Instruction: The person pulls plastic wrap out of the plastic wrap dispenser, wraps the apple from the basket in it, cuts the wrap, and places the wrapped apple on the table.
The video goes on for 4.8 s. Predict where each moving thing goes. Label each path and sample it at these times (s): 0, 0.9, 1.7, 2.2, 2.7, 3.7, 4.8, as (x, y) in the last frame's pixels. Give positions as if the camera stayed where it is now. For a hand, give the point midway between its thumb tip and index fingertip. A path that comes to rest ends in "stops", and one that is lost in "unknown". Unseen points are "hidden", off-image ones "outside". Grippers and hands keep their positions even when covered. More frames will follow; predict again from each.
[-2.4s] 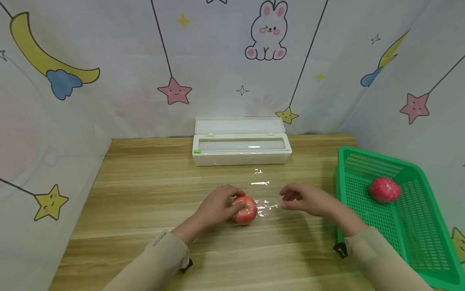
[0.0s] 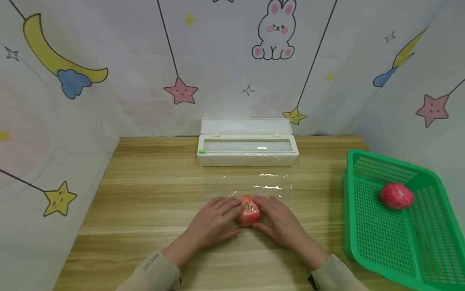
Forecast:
red apple: (248, 210) (249, 203) (248, 200) (248, 196) (249, 191) (248, 184) (248, 176)
clear plastic wrap sheet: (249, 189) (248, 184) (248, 182) (249, 180) (249, 179) (249, 174) (248, 171)
left hand: (239, 217) (240, 205) (240, 198) (240, 195) (246, 192) (244, 183) (243, 175)
right hand: (249, 210) (250, 197) (251, 199) (250, 194) (249, 190) (249, 184) (249, 176)

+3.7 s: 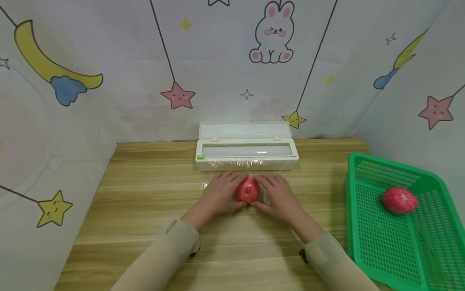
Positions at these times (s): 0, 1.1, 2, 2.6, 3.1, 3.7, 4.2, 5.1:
red apple: (248, 190) (247, 181) (247, 179) (247, 180) (244, 183) stops
clear plastic wrap sheet: (248, 180) (245, 176) (245, 175) (244, 178) (216, 182) stops
left hand: (243, 189) (242, 180) (242, 179) (237, 178) (206, 159) (202, 153) (205, 156) (204, 157)
right hand: (248, 190) (248, 181) (248, 179) (250, 179) (242, 163) (221, 155) (210, 156) (198, 158)

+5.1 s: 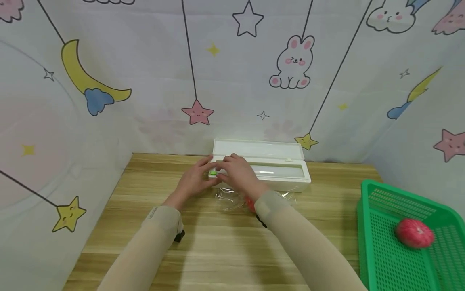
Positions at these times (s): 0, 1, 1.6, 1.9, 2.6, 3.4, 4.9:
green slide cutter: (213, 172) (215, 172) (226, 173) (232, 173) (254, 174) (263, 175) (285, 177)
right hand: (212, 172) (215, 172) (224, 173) (231, 174) (254, 174) (263, 175) (283, 177)

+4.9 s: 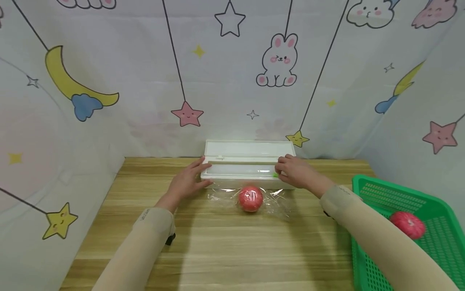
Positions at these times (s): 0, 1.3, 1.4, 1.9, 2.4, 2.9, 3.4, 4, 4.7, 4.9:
green slide cutter: (276, 175) hidden hidden hidden (299, 175) stops
left hand: (209, 172) (208, 173) (209, 172) (208, 172) (215, 177) (240, 201) (239, 200) (240, 199) (241, 204) (240, 204)
right hand: (275, 175) (294, 176) (296, 176) (289, 177) (255, 195) (247, 199) (247, 197) (244, 196) (244, 204) (244, 203)

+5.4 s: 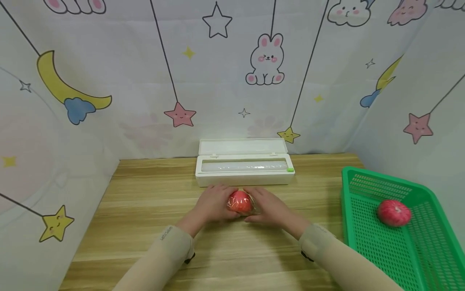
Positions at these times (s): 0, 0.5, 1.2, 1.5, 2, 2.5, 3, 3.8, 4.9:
red apple: (240, 202) (240, 203) (241, 204) (239, 205) (237, 208) (238, 206) (236, 203) (235, 196) (243, 191)
clear plastic wrap sheet: (240, 202) (240, 203) (242, 204) (241, 205) (238, 208) (238, 206) (237, 203) (235, 196) (243, 191)
right hand: (241, 203) (238, 201) (239, 201) (239, 198) (236, 206) (236, 205) (236, 201) (238, 194) (251, 180)

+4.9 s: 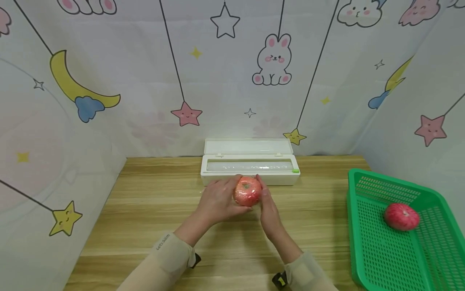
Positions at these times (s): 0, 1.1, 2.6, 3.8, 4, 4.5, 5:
left hand: (243, 192) (243, 192) (240, 196) (239, 191) (236, 190) (234, 189) (234, 187)
right hand: (256, 180) (258, 185) (250, 191) (253, 191) (253, 190) (252, 189) (250, 188)

